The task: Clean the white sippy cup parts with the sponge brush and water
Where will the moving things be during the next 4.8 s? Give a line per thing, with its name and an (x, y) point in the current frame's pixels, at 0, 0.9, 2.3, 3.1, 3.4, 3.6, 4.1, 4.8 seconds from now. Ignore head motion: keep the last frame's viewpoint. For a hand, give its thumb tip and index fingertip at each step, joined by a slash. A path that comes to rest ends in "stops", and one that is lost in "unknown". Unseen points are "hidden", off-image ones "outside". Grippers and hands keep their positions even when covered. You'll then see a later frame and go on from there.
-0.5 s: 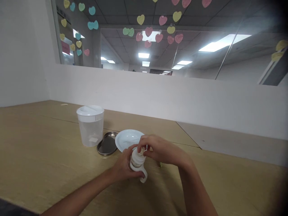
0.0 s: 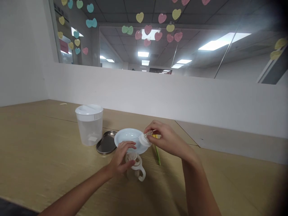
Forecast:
white screw collar ring: (144, 140) (156, 139) (139, 129) (129, 133) (124, 143) (124, 144) stops
clear silicone nipple: (149, 134) (160, 132) (146, 127) (148, 126) hidden hidden hidden hidden
left hand: (136, 163)/(137, 148) (139, 124)/(140, 126) (149, 133)/(148, 128) (132, 140)/(133, 132) (124, 148)/(124, 144) (123, 148)/(124, 145) (134, 154)/(139, 143) (129, 160)/(140, 141)
right hand: (149, 135)/(145, 135) (159, 132)/(154, 128) (146, 130)/(143, 125) (147, 128)/(145, 124) (140, 147)/(142, 144) (138, 148)/(140, 144) (142, 135)/(141, 132) (152, 133)/(152, 131)

